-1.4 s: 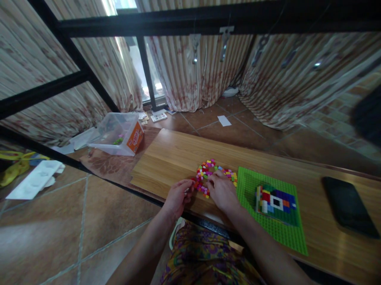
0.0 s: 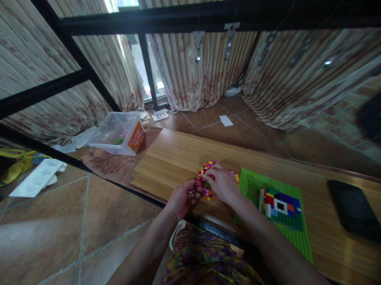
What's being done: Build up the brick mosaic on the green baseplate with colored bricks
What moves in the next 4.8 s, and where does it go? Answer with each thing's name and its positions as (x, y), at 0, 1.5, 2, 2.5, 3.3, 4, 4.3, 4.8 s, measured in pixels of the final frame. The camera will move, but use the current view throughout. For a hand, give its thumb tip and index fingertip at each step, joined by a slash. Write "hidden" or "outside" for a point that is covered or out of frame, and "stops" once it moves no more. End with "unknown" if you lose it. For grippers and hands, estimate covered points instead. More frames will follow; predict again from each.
handful of small white bricks: (191, 194) (189, 191) hidden hidden (187, 195) (187, 193) (187, 193) (200, 202)
small white brick: hidden hidden hidden hidden hidden hidden (208, 178) (298, 196)
left hand: (196, 181)/(200, 184) (197, 181)/(198, 184) (204, 180)/(203, 187) (205, 174)/(207, 188) (195, 183)/(196, 186) (195, 183)/(196, 186) (195, 183)/(196, 185) (210, 193)/(208, 196)
right hand: (205, 177)/(204, 179) (205, 169)/(204, 171) (206, 182)/(203, 184) (206, 190)/(202, 188) (203, 175)/(202, 172) (202, 171)/(202, 173) (211, 177)/(206, 177) (301, 200)/(292, 196)

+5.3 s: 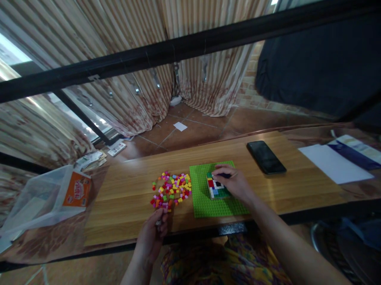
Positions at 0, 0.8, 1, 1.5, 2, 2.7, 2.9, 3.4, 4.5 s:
handful of small white bricks: (158, 225) (172, 221) (189, 218) (209, 229) (208, 238) (199, 227) (193, 225) (194, 225) (192, 221)
small white brick: hidden hidden hidden hidden (212, 218) (221, 184) (217, 175) (215, 175) (213, 177)
left hand: (164, 208)/(166, 212) (168, 207)/(177, 209) (175, 203)/(193, 202) (193, 203)/(215, 206) (211, 221)/(219, 228) (204, 211)/(209, 214) (197, 209)/(201, 211) (197, 210)/(202, 212) (185, 204)/(198, 205)
right hand: (214, 176)/(213, 175) (216, 176)/(216, 168) (225, 188)/(222, 184) (216, 222)/(205, 216) (217, 221)/(212, 221) (224, 187)/(221, 185) (221, 174)/(219, 173) (216, 175)/(214, 175) (197, 226)/(191, 220)

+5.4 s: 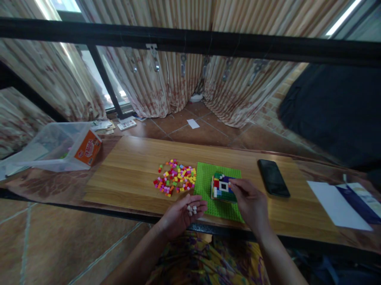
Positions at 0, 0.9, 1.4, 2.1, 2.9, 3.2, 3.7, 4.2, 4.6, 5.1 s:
small white brick: (229, 183) (223, 177) (223, 177) (222, 177) (222, 177) (222, 177) (222, 177) (222, 177) (222, 177) hidden
small white brick: hidden hidden hidden hidden hidden hidden hidden (204, 206) (248, 188) (226, 175)
left hand: (190, 196)/(201, 199) (191, 198)/(201, 199) (192, 199)/(201, 199) (192, 199)/(201, 199) (188, 195)/(199, 198) (188, 194)/(199, 197) (188, 192)/(200, 197) (190, 194)/(201, 199) (208, 246)/(208, 263) (208, 245)/(208, 251)
right hand: (233, 185)/(228, 182) (226, 181)/(225, 173) (227, 177)/(229, 174) (225, 176)/(223, 177) (201, 213)/(195, 208) (196, 210)/(190, 207) (195, 209)/(190, 207) (206, 208)/(203, 210) (250, 192)/(247, 186) (227, 176)/(225, 174)

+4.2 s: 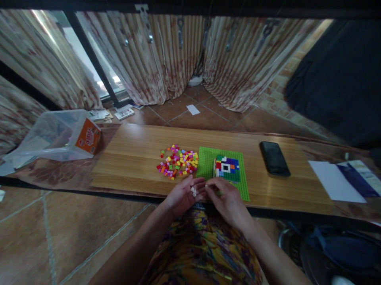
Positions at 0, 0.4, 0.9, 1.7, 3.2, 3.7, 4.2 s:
small white brick: (206, 186) (249, 168) (227, 158) stops
left hand: (192, 176)/(203, 180) (211, 220)/(211, 233) (211, 220)/(211, 225) (216, 238)/(213, 232) (200, 235)/(201, 235) (199, 236)/(201, 237) unknown
right hand: (208, 188)/(205, 189) (252, 171)/(248, 166) (229, 158)/(227, 157) (227, 158)/(224, 157) (206, 228)/(203, 225) (210, 232)/(204, 229) (227, 201)/(220, 198)

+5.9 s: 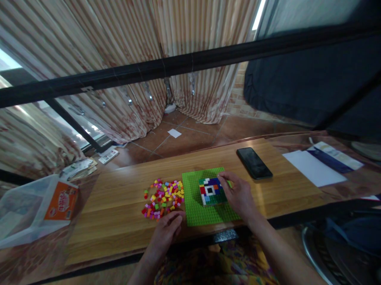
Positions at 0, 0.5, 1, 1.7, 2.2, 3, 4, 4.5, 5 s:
handful of small white bricks: hidden hidden hidden hidden hidden (187, 229) (181, 232) stops
small white brick: (218, 177) (208, 181) (209, 180) (207, 179) (208, 179) (206, 185) hidden hidden hidden
left hand: (184, 215)/(185, 216) (183, 215)/(186, 215) (184, 216)/(186, 216) (183, 216)/(185, 216) (179, 212)/(184, 212) (174, 207)/(192, 208) (181, 216)/(189, 213) stops
right hand: (220, 179)/(218, 178) (212, 182)/(206, 181) (211, 181)/(208, 176) (209, 177)/(207, 175) (211, 178)/(208, 178) (194, 223)/(188, 222) (214, 180)/(212, 179) (210, 181)/(209, 179) (210, 181)/(208, 180)

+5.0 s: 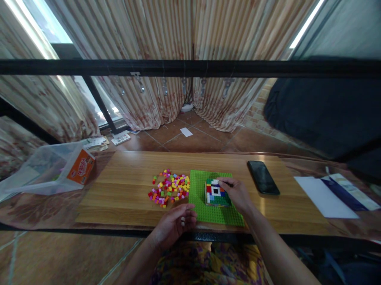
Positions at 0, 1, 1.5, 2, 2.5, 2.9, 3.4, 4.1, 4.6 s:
small white brick: hidden hidden (200, 202) (222, 185) (220, 183) stops
left hand: (186, 208)/(193, 206) (176, 200)/(190, 200) (178, 201)/(190, 201) stops
right hand: (218, 182)/(216, 180) (183, 218)/(181, 219) (202, 205)/(197, 199) (224, 186)/(221, 184) (220, 185)/(221, 182) (220, 185)/(221, 179) (220, 186)/(222, 178) (183, 224)/(180, 226) (227, 184)/(225, 182)

